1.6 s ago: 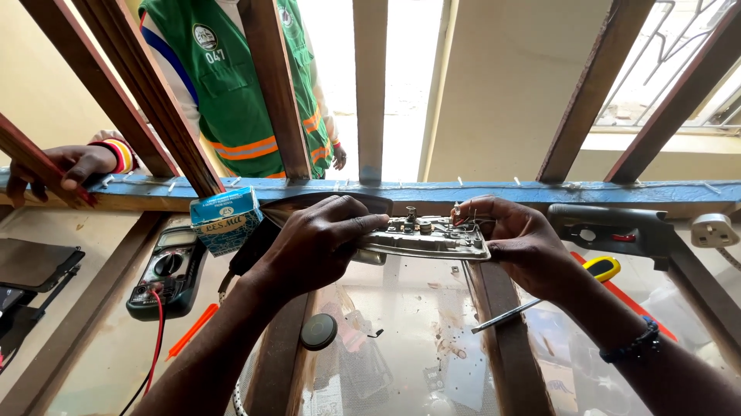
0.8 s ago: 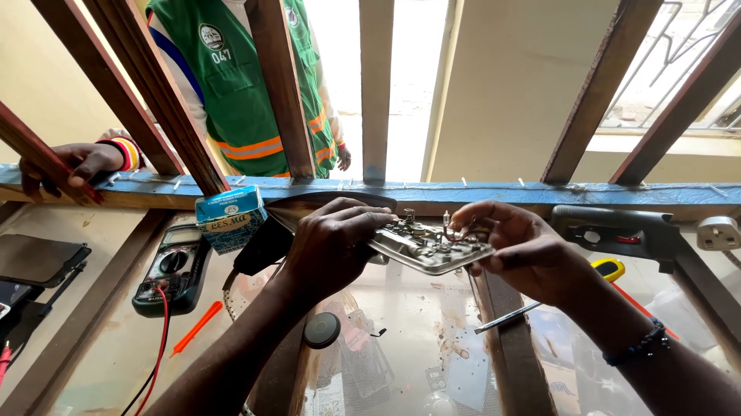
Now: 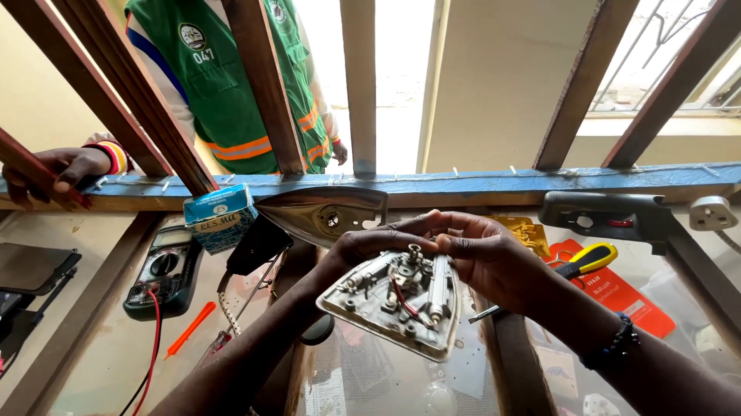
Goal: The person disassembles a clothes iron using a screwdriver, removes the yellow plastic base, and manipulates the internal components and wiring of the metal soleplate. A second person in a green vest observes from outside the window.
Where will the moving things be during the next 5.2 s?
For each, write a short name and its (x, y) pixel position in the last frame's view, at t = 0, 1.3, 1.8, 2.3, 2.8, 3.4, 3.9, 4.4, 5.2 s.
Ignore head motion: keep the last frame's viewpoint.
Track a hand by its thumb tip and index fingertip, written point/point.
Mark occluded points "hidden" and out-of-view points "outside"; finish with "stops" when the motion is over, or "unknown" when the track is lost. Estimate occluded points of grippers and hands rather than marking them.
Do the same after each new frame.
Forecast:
metal iron soleplate with wiring: (399, 295) (410, 231) (405, 230) (402, 236) (415, 255) (412, 261) stops
left hand: (412, 280)/(433, 250) (361, 193)/(374, 194) (328, 174)/(374, 195) (331, 185)/(364, 199) (356, 207)/(376, 211) (361, 209)/(381, 215) stops
right hand: (437, 235)/(417, 218) (460, 211)/(460, 207) (457, 212)/(459, 211) (449, 216)/(449, 222) (446, 217)/(434, 214) (426, 229)/(416, 235) (427, 232)/(416, 236) (423, 239)/(416, 230) (422, 232)/(415, 228)

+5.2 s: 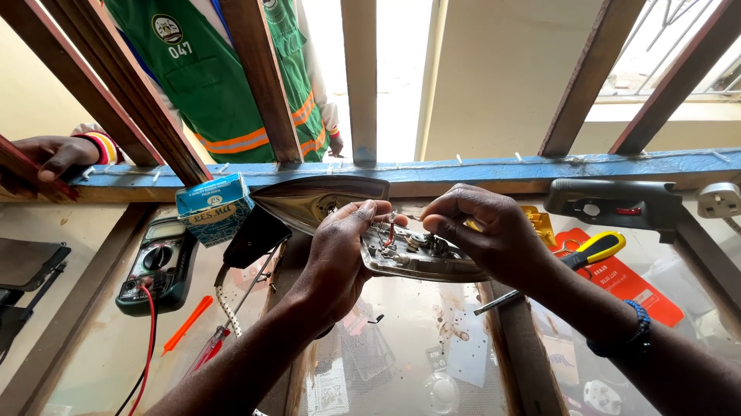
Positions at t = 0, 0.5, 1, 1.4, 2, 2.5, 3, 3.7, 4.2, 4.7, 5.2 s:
right hand: (430, 224)/(423, 220) (431, 218)/(424, 219) (434, 227)/(426, 219) (434, 230)/(424, 223) (436, 223)/(425, 223) (431, 225)/(425, 224) (432, 230)/(425, 229) (433, 234)/(425, 231) (434, 229)/(429, 233) (431, 230)/(429, 235) (434, 222)/(422, 225)

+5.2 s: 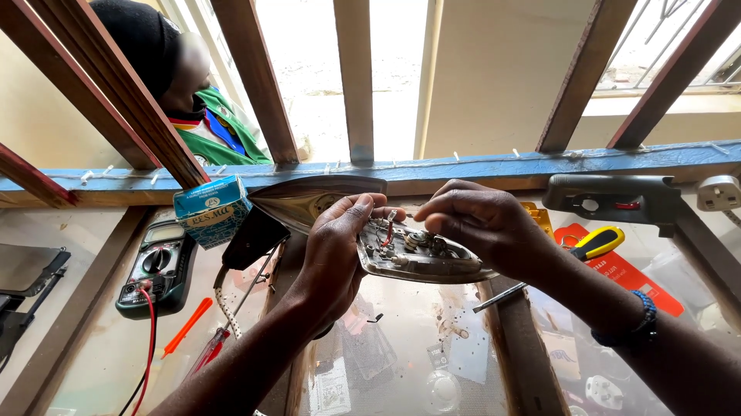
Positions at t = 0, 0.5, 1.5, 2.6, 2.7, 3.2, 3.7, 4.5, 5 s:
metal iron soleplate with wiring: (418, 254) (420, 256) (418, 253) (419, 255) (418, 254) (419, 255) (415, 258) (397, 275) (394, 286)
left hand: (364, 196)/(383, 199) (365, 198)/(385, 202) (365, 199)/(382, 204) (365, 200)/(383, 205) (365, 199)/(383, 204) (366, 199)/(385, 204) (365, 197)/(382, 199) (359, 235)/(370, 232) (350, 251)/(376, 248)
right hand: (429, 220)/(418, 224) (430, 229)/(422, 224) (433, 227)/(424, 226) (434, 228)/(426, 228) (434, 229)/(425, 229) (434, 230)/(425, 229) (433, 232)/(421, 228) (434, 230)/(423, 228) (456, 251)/(449, 257)

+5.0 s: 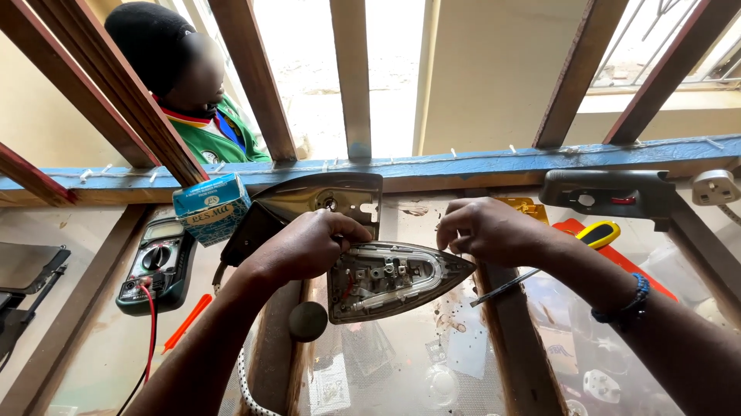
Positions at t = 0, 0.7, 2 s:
metal iron soleplate with wiring: (391, 280) (386, 292) (385, 297)
left hand: (348, 245)/(374, 243) (344, 248)/(361, 257) (388, 231)/(390, 234)
right hand: (452, 245)/(446, 251) (441, 224)/(445, 237) (435, 214)/(424, 225)

